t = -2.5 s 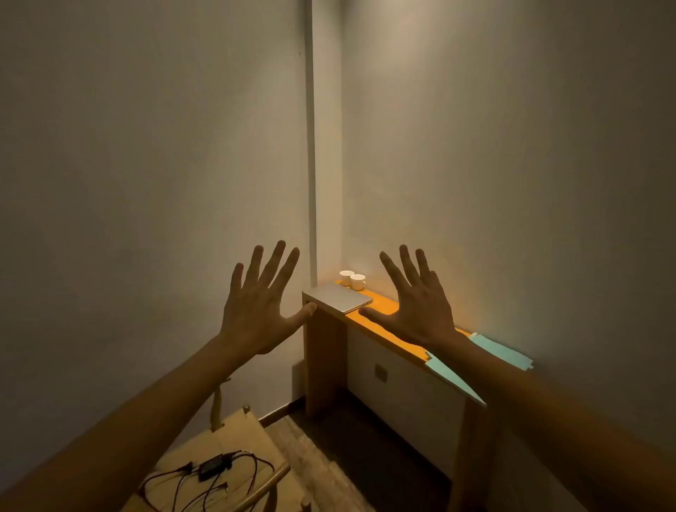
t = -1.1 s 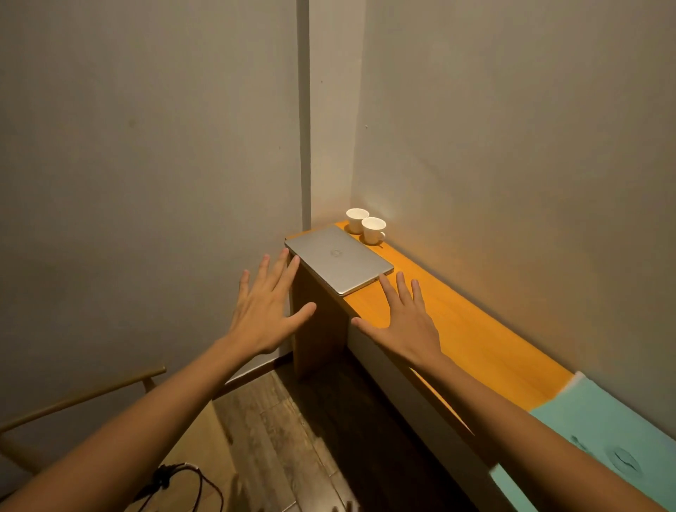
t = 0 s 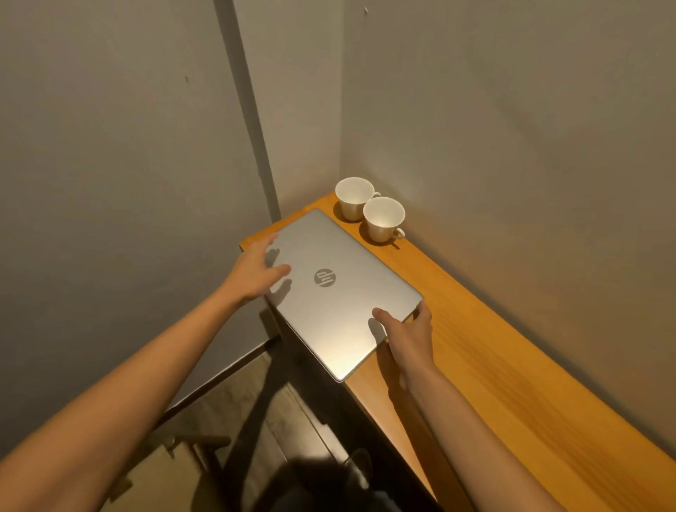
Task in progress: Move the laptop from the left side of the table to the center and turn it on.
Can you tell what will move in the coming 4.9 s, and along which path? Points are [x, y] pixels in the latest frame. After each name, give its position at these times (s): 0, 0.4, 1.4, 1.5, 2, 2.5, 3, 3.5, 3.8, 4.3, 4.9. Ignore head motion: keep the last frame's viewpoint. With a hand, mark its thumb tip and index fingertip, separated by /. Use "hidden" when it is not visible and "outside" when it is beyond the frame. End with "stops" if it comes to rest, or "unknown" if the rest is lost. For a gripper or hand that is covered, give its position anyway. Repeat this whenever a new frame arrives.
silver HP laptop: [334, 287] [329, 284] [336, 295] [347, 303] [425, 365] [445, 394] [455, 403] [455, 407] [453, 407] [453, 406] [447, 411]
left hand: [289, 268]/[277, 235] [279, 250]/[277, 238] [277, 249]/[285, 246] [288, 254]/[297, 251] [353, 296]/[363, 290] [368, 325]/[377, 316] [377, 332]/[385, 326] [386, 342]/[390, 331] [385, 340]/[385, 330] [369, 329]/[370, 340] [369, 433]/[373, 425]
right hand: [377, 308]/[423, 301] [380, 318]/[413, 319] [405, 338]/[413, 339] [420, 349]/[426, 347] [515, 452]/[524, 449] [550, 478]/[542, 466] [565, 493]/[550, 493] [562, 494]/[545, 501] [559, 488]/[550, 496] [438, 467]/[456, 440] [399, 461]/[416, 438]

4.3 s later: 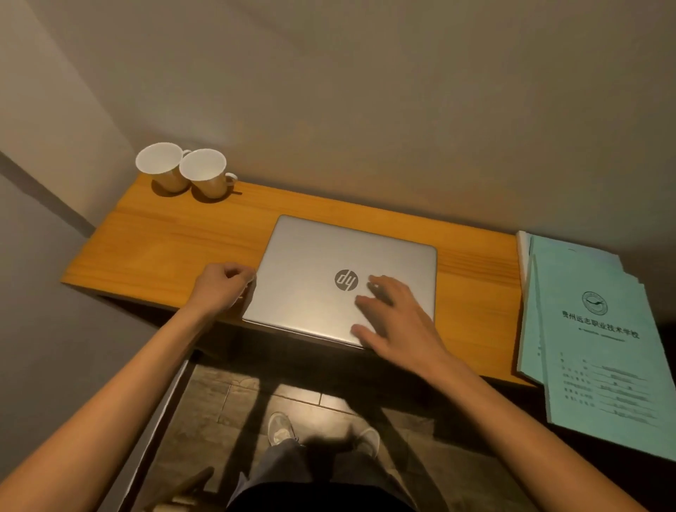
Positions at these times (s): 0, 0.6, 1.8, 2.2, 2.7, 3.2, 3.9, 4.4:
silver HP laptop: [344, 281] [342, 287] [343, 283] [342, 283] [344, 284] [346, 289] [351, 259] [355, 246]
left hand: [251, 270]/[258, 278] [298, 344]/[299, 338] [299, 339]/[300, 337] [295, 345]/[292, 328] [305, 370]/[309, 334] [305, 368]/[308, 330] [317, 344]/[348, 336] [320, 349]/[334, 349]
right hand: [355, 327]/[359, 302] [329, 345]/[334, 322] [331, 335]/[334, 322] [331, 331]/[331, 323] [332, 326]/[328, 318] [351, 245]/[348, 246] [376, 180]/[360, 165] [406, 145]/[399, 134]

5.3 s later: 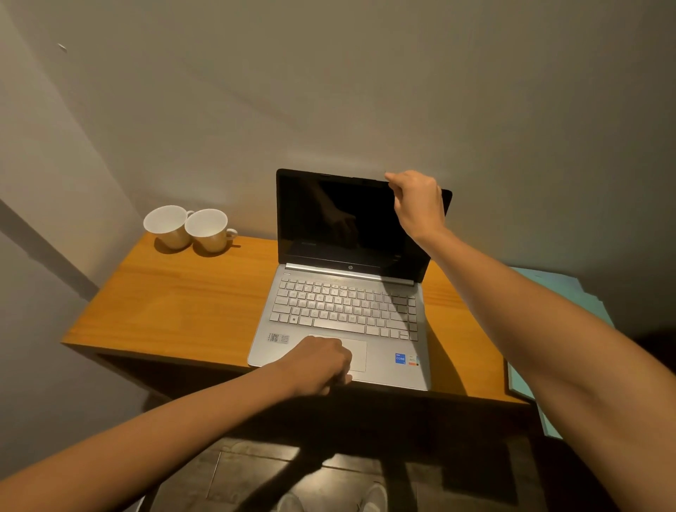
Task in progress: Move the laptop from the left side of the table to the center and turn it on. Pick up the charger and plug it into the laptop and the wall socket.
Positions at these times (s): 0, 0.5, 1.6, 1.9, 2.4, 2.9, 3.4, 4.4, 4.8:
left hand: [346, 376]/[336, 379] [337, 376]/[333, 379] [266, 324]/[271, 311] [268, 324]/[272, 309] [268, 323]/[263, 308] [268, 323]/[263, 307] [260, 336]/[242, 315] outside outside
right hand: [399, 186]/[390, 173] [401, 195]/[393, 181] [431, 331]/[433, 320] [430, 330]/[432, 319] [430, 326]/[433, 316] [432, 328]/[434, 316] [360, 313]/[371, 296] outside/[155, 478] outside

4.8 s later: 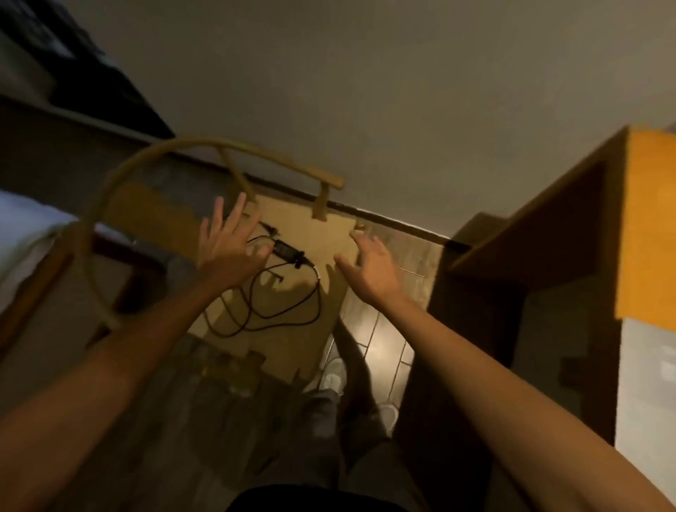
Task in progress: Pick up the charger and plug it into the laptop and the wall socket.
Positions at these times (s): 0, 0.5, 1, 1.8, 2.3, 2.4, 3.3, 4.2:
black laptop charger with cable: [287, 252] [287, 252] [283, 250] [283, 249] [290, 255] [293, 254] [342, 326] [410, 449]
left hand: [269, 244]/[259, 207] [223, 262]/[211, 240] [228, 257]/[219, 246] [236, 231]/[242, 233] [245, 229]/[252, 236] [249, 228]/[256, 236] [338, 278]/[356, 293] [421, 402]/[433, 396]
right hand: [336, 253]/[353, 233] [302, 267]/[308, 253] [278, 277]/[280, 273] [281, 265]/[282, 262] [286, 274]/[288, 275] [286, 273]/[288, 275] [317, 363]/[321, 348] outside

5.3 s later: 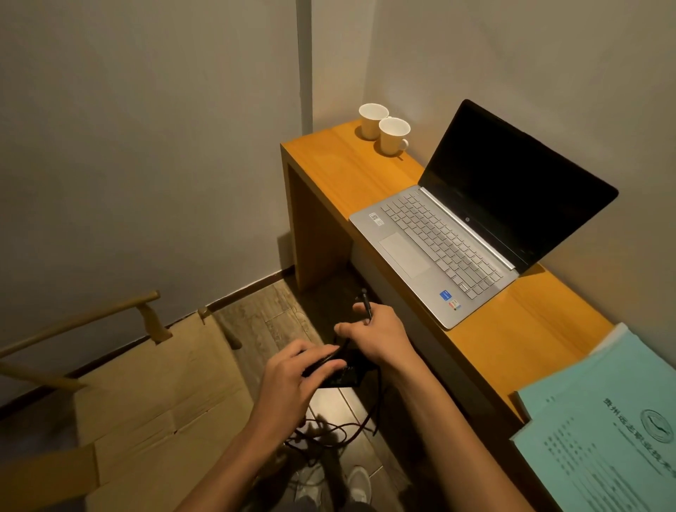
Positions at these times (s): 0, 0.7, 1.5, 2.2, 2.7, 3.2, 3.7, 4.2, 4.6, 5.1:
black laptop charger with cable: [338, 367] [346, 369] [358, 331] [347, 280] [412, 231] [428, 228] [427, 219] [455, 254] [462, 263] [466, 273]
left hand: [343, 363]/[341, 346] [333, 339]/[348, 351] [358, 339]/[385, 324] [378, 270]/[381, 261] [447, 203]/[442, 213] [463, 209]/[445, 217] [460, 209]/[443, 219] [501, 242]/[485, 248] [507, 252]/[504, 257] [519, 261]/[500, 269]
right hand: [332, 323]/[348, 309] [354, 301]/[345, 288] [366, 332]/[356, 334] [430, 289]/[410, 302] [532, 274]/[510, 272] [520, 288]/[521, 291] [524, 295]/[521, 291] [524, 294]/[522, 290] [520, 296]/[518, 291] [526, 288]/[522, 285]

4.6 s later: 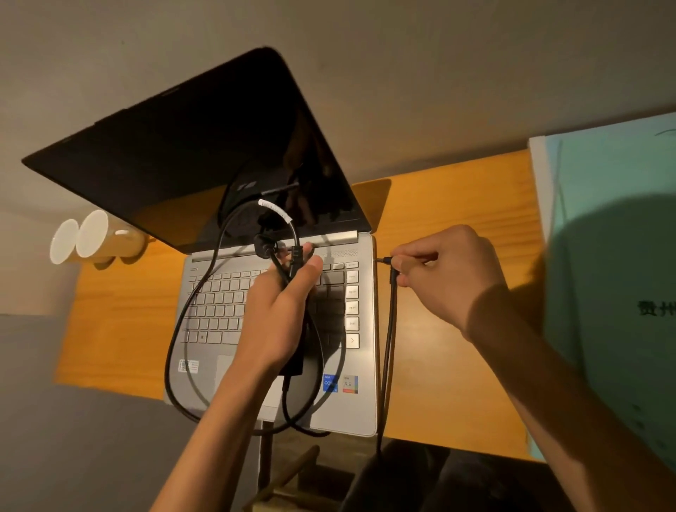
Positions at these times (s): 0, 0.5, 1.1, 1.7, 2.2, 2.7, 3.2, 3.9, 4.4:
black laptop charger with cable: [294, 336] [310, 345] [322, 352] [328, 347] [288, 368] [127, 502] outside outside outside
left hand: [315, 257]/[325, 255] [332, 265]/[334, 287] [341, 267]/[341, 304] [345, 271]/[338, 295] [309, 280]/[312, 290] [81, 418]/[182, 394] outside outside outside
right hand: [399, 257]/[390, 255] [393, 242]/[386, 240] [388, 243]/[383, 239] [387, 246]/[382, 238] [411, 235]/[394, 239] [241, 346]/[208, 372] outside outside outside

